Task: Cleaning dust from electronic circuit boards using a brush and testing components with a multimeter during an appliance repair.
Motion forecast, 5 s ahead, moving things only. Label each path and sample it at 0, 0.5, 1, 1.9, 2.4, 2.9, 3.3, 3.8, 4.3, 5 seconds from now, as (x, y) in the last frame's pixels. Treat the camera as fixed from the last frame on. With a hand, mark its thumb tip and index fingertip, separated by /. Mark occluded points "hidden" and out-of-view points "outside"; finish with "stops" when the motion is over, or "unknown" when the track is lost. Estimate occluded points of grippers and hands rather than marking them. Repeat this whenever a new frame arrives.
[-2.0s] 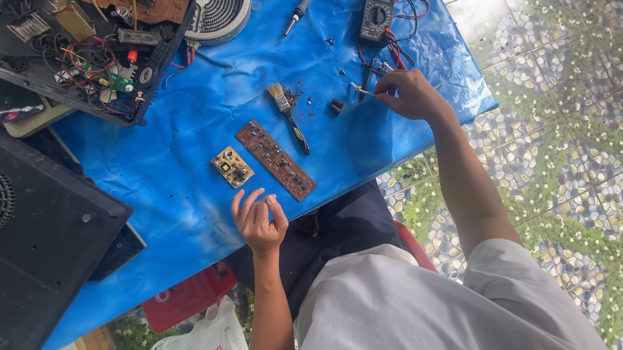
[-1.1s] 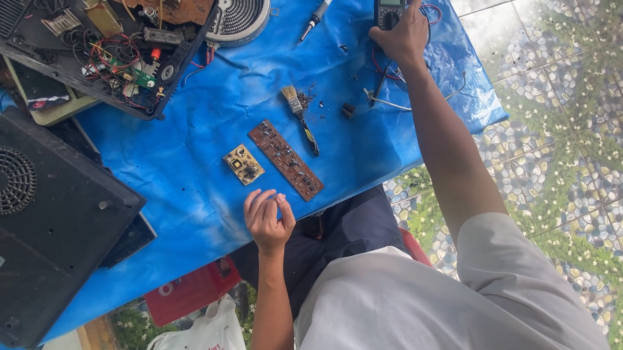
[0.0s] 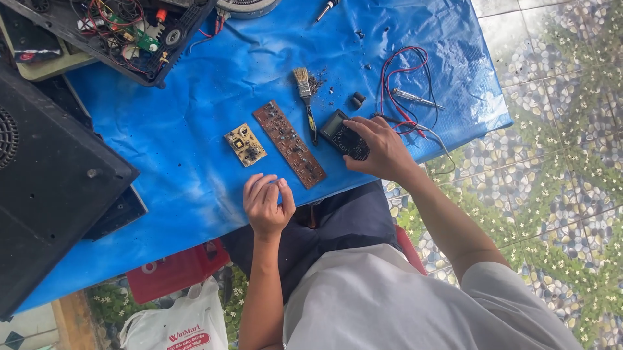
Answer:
black digital multimeter: (345, 135) (351, 144) (352, 144) (352, 144) (352, 141) (353, 137) (317, 146) (299, 139) (277, 133) (283, 129)
paintbrush with dark handle: (307, 103) (307, 103) (307, 103) (307, 103) (307, 103) (307, 103) (307, 103) (305, 96) (326, 95) (340, 66)
left hand: (281, 181)/(284, 188) (281, 181)/(284, 186) (280, 183)/(285, 185) (281, 182)/(286, 184) (280, 181)/(286, 185) (274, 182)/(285, 175) (313, 165)/(310, 145) (262, 142)/(313, 131) (240, 135)/(294, 127) (250, 126)/(296, 118)
right hand: (343, 160)/(344, 123) (359, 156)/(356, 141) (394, 137)/(391, 132) (371, 160)/(370, 150) (349, 154)/(354, 138) (346, 159)/(367, 127) (315, 174)/(337, 132) (318, 117)/(304, 109) (321, 119)/(302, 116) (334, 70)/(334, 67)

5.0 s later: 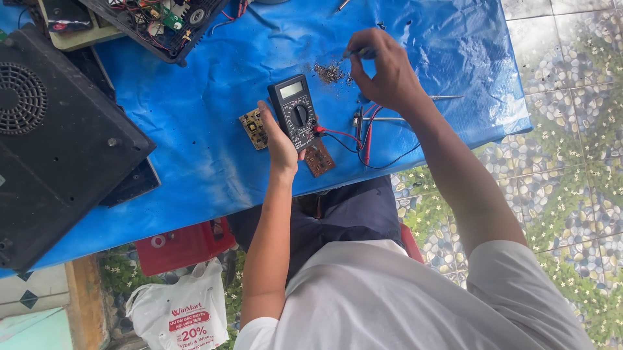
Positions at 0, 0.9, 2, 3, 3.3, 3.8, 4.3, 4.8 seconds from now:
black digital multimeter: (296, 113) (311, 69) (299, 54) (298, 64) (294, 55) (300, 47) (294, 59) (293, 65)
paintbrush with dark handle: (358, 52) (361, 70) (379, 76) (352, 104) (353, 103) (355, 100) (341, 140) (342, 144)
long brown circuit board: (310, 145) (310, 145) (310, 145) (310, 145) (310, 145) (310, 145) (311, 139) (295, 144)
left hand: (264, 106)/(310, 104) (287, 59)/(305, 94) (266, 44)/(325, 56) (267, 57)/(321, 62) (265, 56)/(312, 53) (273, 44)/(310, 54) (265, 54)/(305, 54) (259, 61)/(300, 58)
right hand: (351, 57)/(352, 54) (356, 61)/(352, 64) (360, 76)/(349, 82) (347, 107)/(326, 100) (347, 103)/(333, 99) (343, 106)/(346, 100) (333, 144)/(336, 146) (336, 149)/(334, 148)

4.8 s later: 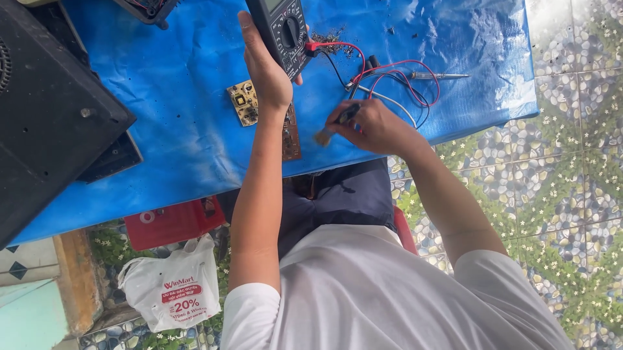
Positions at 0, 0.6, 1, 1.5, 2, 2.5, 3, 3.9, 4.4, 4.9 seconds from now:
black digital multimeter: (285, 31) (287, 26) (283, 22) (272, 8) (283, 2) (296, 4) (298, 8) outside outside (265, 50)
paintbrush with dark handle: (338, 123) (332, 100) (326, 55) (323, 45) (328, 45) (357, 44) (362, 31) (329, 27) (338, 6) outside
left hand: (246, 25)/(294, 24) (249, 22)/(300, 29) (243, 17)/(300, 29) (228, 5)/(287, 5) outside/(299, 8) outside (263, 3)/(309, 7) outside outside (229, 45)/(290, 38)
right hand: (331, 128)/(329, 127) (326, 101)/(333, 105) (313, 62)/(315, 61) (309, 48)/(311, 49) (321, 45)/(319, 44) (346, 52)/(344, 50) (352, 38)/(350, 34) (315, 33)/(319, 40) (327, 13)/(324, 10) outside

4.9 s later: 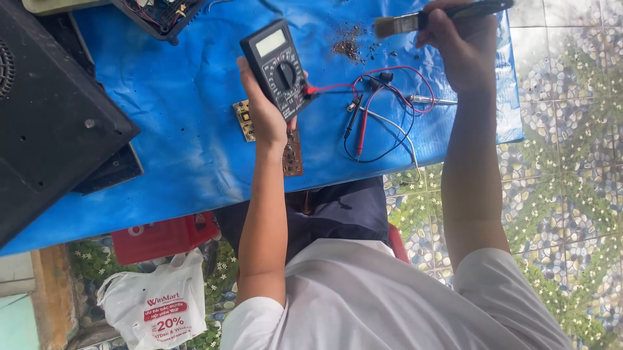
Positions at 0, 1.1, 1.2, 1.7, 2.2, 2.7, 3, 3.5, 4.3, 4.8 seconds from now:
black digital multimeter: (278, 70) (275, 113) (275, 116) (282, 117) (280, 115) (281, 117) (282, 115) (280, 120) (276, 122) (274, 124)
paintbrush with dark handle: (436, 16) (359, 10) (357, 35) (377, 17) (384, 28) (394, 20) (392, 23) (392, 17) (422, 16) (415, 20)
left hand: (245, 64)/(301, 60) (241, 108)/(296, 104) (241, 109)/(297, 105) (247, 110)/(300, 106) (249, 112)/(300, 108) (247, 113)/(301, 110) (249, 111)/(304, 111) (245, 113)/(302, 115) (241, 118)/(295, 110) (238, 121)/(295, 115)
right hand: (428, 20)/(423, 14) (350, 22)/(349, 18) (349, 32)/(345, 29) (367, 25)/(364, 20) (378, 35)/(372, 33) (391, 23)/(387, 17) (387, 20)/(392, 26) (390, 3)/(392, 8) (417, 0)/outside (412, 8)/(414, 11)

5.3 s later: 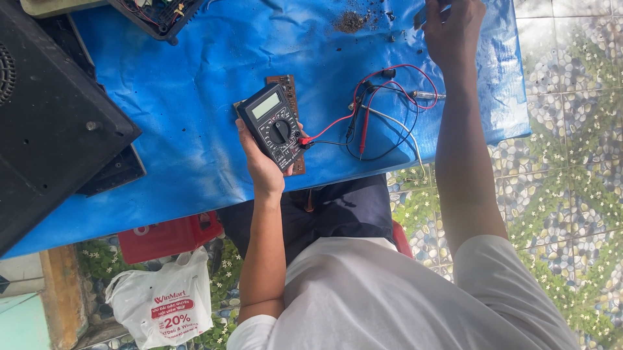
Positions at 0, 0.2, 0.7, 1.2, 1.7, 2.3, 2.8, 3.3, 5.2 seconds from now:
paintbrush with dark handle: (430, 11) (404, 19) (390, 16) (405, 14) (419, 13) (396, 8) (407, 11) (418, 14) hidden
left hand: (238, 124)/(296, 116) (240, 124)/(297, 116) (240, 125)/(300, 121) (238, 126)/(298, 121) (237, 127)/(297, 121) (236, 129)/(295, 123) (234, 131)/(281, 113) (236, 132)/(289, 119) (234, 133)/(289, 120)
right hand: outside outside (389, 3)/outside unknown

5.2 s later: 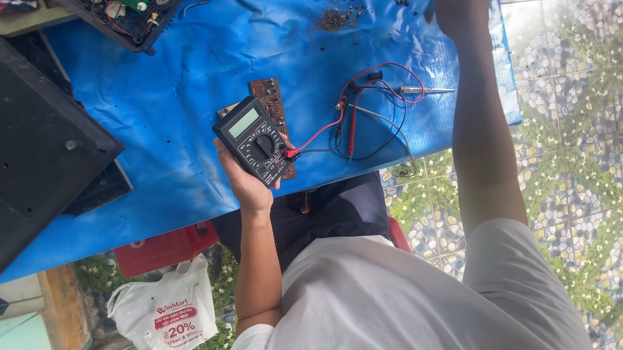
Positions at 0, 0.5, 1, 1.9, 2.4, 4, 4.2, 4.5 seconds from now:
black digital multimeter: (256, 141) (253, 145) (253, 147) (256, 146) (255, 143) (277, 150) (270, 151) (271, 151)
paintbrush with dark handle: hidden (389, 11) (389, 11) (366, 15) (367, 28) (337, 14) (351, 11) (365, 21)
left hand: (218, 144)/(274, 127) (213, 148)/(277, 135) (212, 150)/(279, 141) (216, 148)/(280, 135) (214, 145)/(279, 134) (240, 144)/(296, 136) (232, 146)/(291, 135) (233, 146)/(292, 139)

